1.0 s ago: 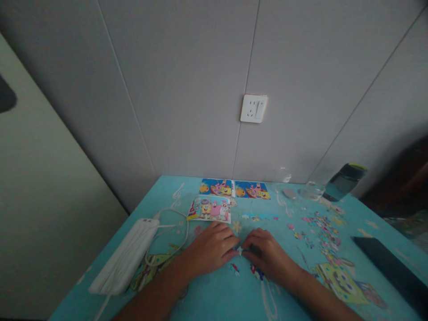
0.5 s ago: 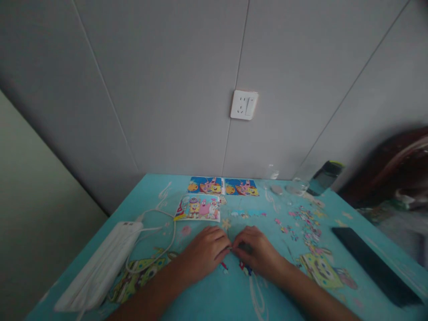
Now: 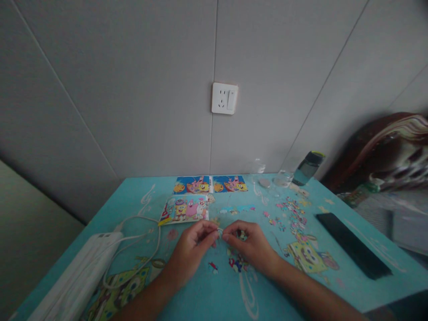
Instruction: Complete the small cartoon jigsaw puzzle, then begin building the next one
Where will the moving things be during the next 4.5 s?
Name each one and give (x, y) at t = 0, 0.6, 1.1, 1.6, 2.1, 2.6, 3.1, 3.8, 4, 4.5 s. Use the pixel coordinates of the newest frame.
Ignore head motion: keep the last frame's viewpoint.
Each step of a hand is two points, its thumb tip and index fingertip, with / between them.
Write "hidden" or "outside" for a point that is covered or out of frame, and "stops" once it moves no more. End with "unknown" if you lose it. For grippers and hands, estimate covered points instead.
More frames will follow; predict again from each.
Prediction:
small pale jigsaw piece: (220, 233) (220, 238) (222, 236) (219, 236) (227, 245) hidden hidden (221, 253) stops
left hand: (218, 231)/(217, 230) (217, 232)/(217, 234) (222, 240)/(222, 235) (217, 233)/(218, 232) (223, 252)/(230, 245) unknown
right hand: (224, 236)/(223, 238) (225, 239)/(220, 237) (226, 237)/(224, 238) (225, 238)/(224, 242) (232, 246)/(232, 251) unknown

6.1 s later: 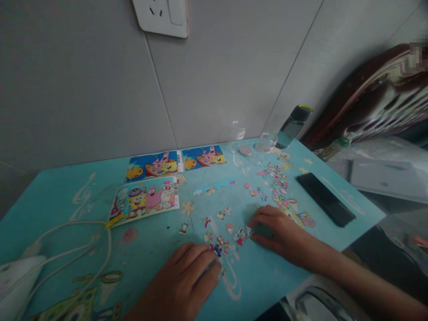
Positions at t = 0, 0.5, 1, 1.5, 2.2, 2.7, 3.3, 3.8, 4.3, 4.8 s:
small pale jigsaw piece: (221, 271) hidden hidden hidden hidden (195, 240) (184, 227) (182, 224) (186, 229) (188, 229)
small white patterned jigsaw piece: (249, 232) (210, 205) (200, 203) (200, 203) hidden hidden hidden hidden hidden hidden
left hand: (212, 277)/(222, 269) (201, 257)/(210, 250) (194, 249)/(200, 245) (199, 252)/(204, 242) (194, 249)/(200, 242) (192, 247)/(193, 239) (176, 233)/(183, 224) (176, 231)/(177, 221) (177, 235)/(186, 225) (183, 233)/(188, 226)
right hand: (255, 237)/(250, 230) (213, 204)/(211, 208) (208, 228)/(202, 225) (209, 223)/(201, 218) (211, 212)/(209, 209) (212, 212)/(210, 207) (208, 216)/(205, 209) (217, 209)/(221, 209) (230, 224)/(226, 228) (224, 226)/(214, 231)

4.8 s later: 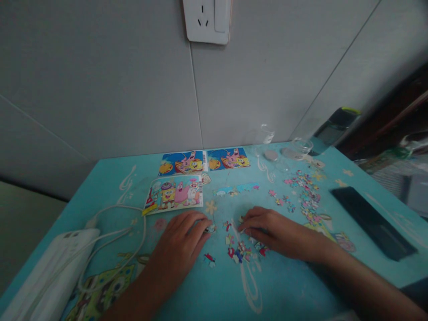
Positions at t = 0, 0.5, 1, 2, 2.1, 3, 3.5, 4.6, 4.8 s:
small pale multicolored jigsaw piece: hidden hidden (219, 233) (246, 201) (248, 199) (250, 219) stops
left hand: (207, 231)/(212, 225) (215, 244)/(220, 239) (215, 240)/(219, 234) (210, 238)/(224, 231) (209, 243)/(223, 235) (203, 240)/(209, 236) (200, 239)/(207, 233) (231, 283)/(241, 272) (232, 281)/(241, 269)
right hand: (248, 232)/(237, 235) (220, 200)/(212, 199) (224, 241)/(216, 232) (253, 202)/(246, 198) (255, 201)/(247, 197) (257, 225)/(254, 226) (263, 225)/(261, 228) (267, 279)/(265, 278) (270, 275)/(265, 271)

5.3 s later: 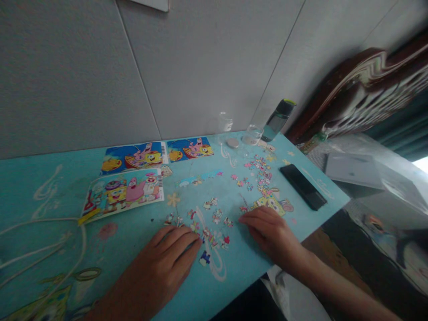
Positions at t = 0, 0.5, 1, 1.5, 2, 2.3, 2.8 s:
small pink-red jigsaw piece: (244, 210) (242, 212) (231, 198) (225, 194) stops
left hand: (193, 255)/(206, 246) (190, 248)/(202, 238) (188, 251)/(203, 240) (155, 236)/(169, 221) (149, 228)/(158, 218) (149, 227)/(159, 217) (161, 227)/(168, 218)
right hand: (250, 227)/(238, 222) (246, 214)/(240, 214) (236, 199)/(232, 200) (234, 185)/(231, 183) (235, 190)/(229, 189) (235, 191)/(229, 191) (235, 194)/(230, 192)

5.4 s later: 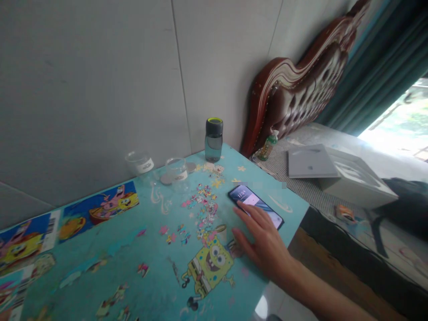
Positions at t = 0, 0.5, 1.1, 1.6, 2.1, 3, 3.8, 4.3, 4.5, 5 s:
small red jigsaw piece: outside outside outside outside outside outside (63, 296) (53, 308) outside (98, 299)
right hand: (238, 232)/(234, 211) (223, 263)/(211, 248) (219, 263)/(202, 256) (102, 278)/(89, 281) (102, 313)/outside outside (58, 293)/(68, 291) outside outside outside

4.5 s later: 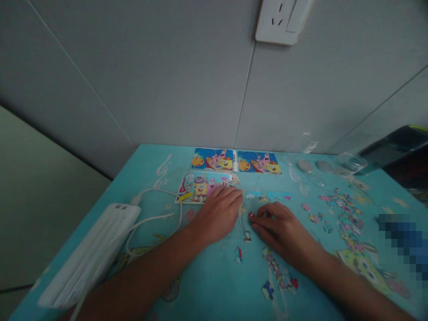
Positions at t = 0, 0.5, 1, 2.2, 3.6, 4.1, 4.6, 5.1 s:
small red jigsaw piece: (251, 217) (272, 219) (295, 222) (295, 224) hidden hidden (296, 223) (296, 223)
right hand: (257, 226)/(248, 220) (252, 245)/(246, 233) (297, 213)/(293, 211) (303, 228)/(297, 226) (293, 229)/(283, 228) (282, 264)/(270, 251) (273, 268)/(269, 266) (275, 266)/(273, 273)

